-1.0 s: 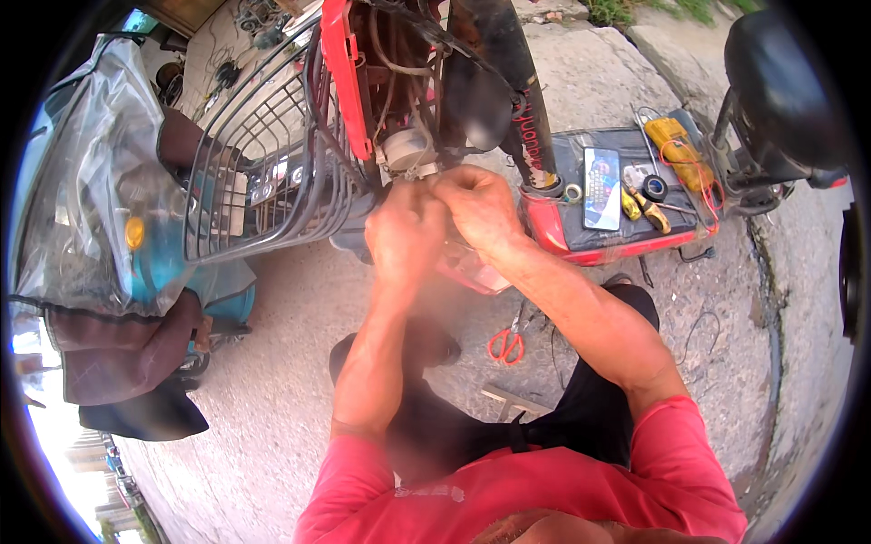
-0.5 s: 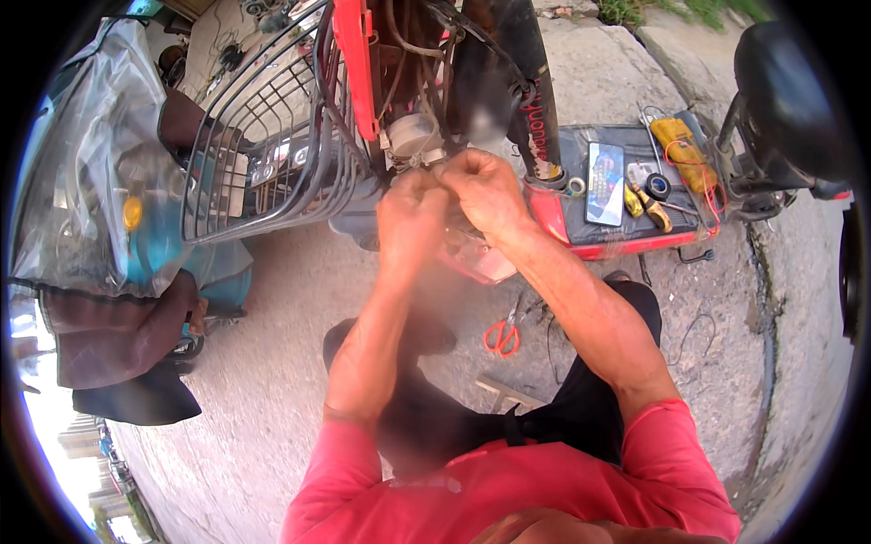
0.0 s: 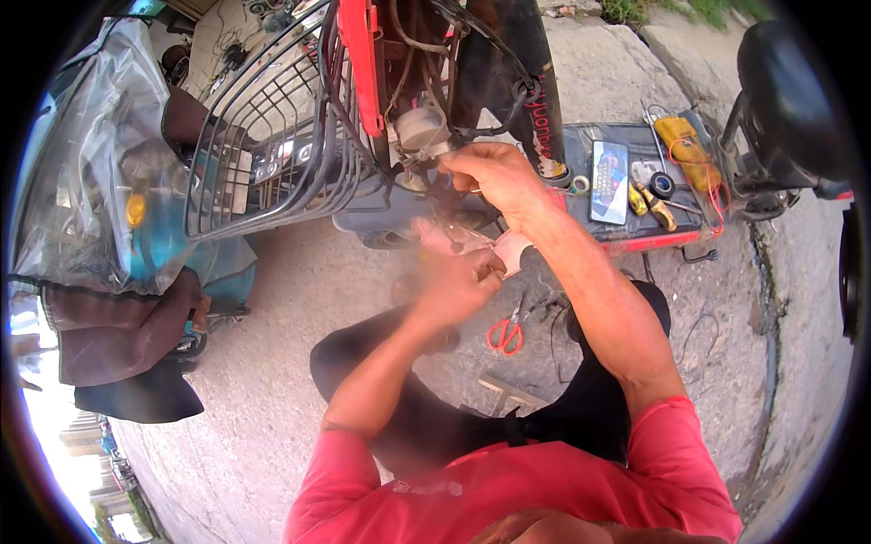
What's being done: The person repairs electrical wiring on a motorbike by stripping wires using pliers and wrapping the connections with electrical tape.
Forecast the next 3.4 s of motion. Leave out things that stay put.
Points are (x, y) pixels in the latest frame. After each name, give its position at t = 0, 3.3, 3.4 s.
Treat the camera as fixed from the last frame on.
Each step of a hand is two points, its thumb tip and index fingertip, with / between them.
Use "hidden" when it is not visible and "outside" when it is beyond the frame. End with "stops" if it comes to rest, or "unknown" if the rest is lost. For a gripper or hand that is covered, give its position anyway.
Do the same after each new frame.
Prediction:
orange-handled scissors: (508, 330) (505, 340) (492, 344)
left hand: (496, 281)/(499, 272) (513, 341)/(518, 334) (503, 348)/(508, 338)

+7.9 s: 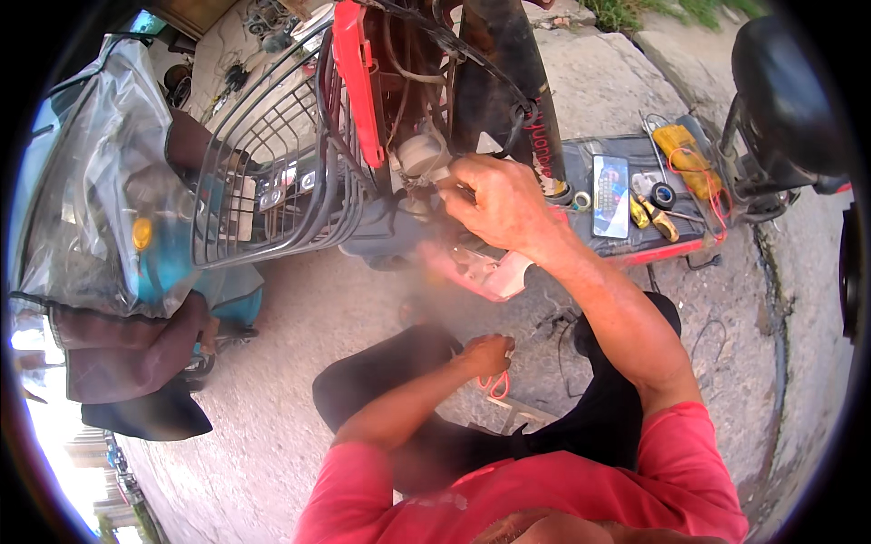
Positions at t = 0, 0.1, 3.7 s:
left hand: (505, 363)/(507, 352) (509, 354)/(513, 341) (437, 198)/(431, 194)

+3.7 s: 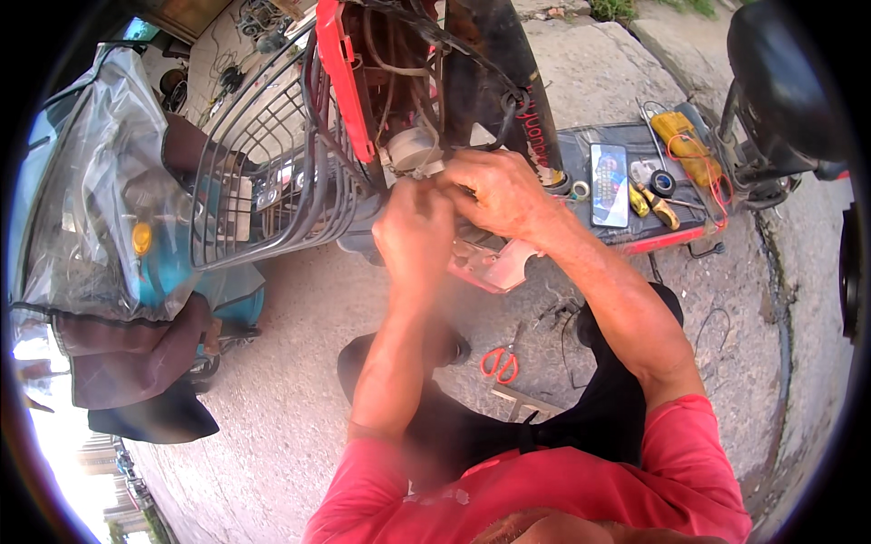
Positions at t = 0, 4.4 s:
thin electrical wires: (440, 182) (474, 193)
left hand: (432, 191)/(426, 187) (427, 216)/(429, 214)
right hand: (449, 193)/(452, 186) (487, 192)/(481, 185)

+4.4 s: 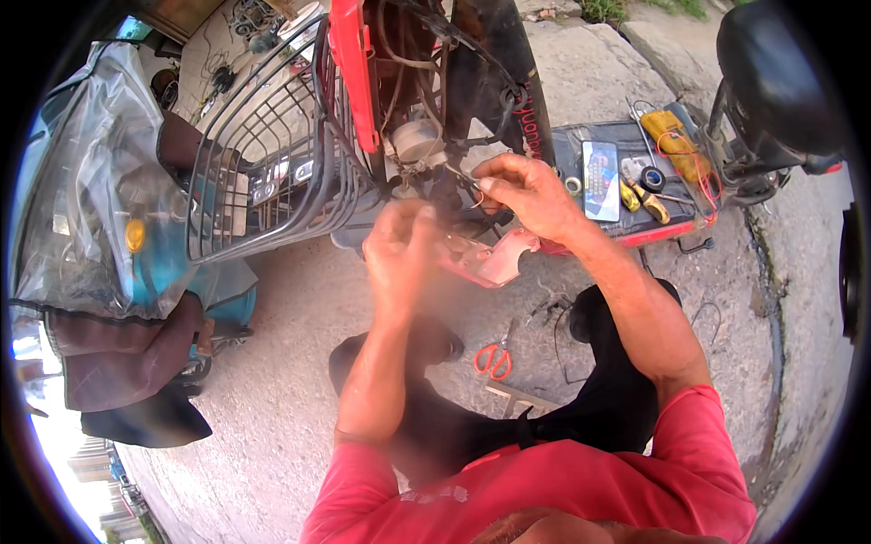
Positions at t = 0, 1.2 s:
thin electrical wires: (470, 188) (464, 209)
left hand: (423, 210)/(425, 208) (455, 222)/(453, 213)
right hand: (483, 186)/(476, 180) (474, 225)/(476, 221)

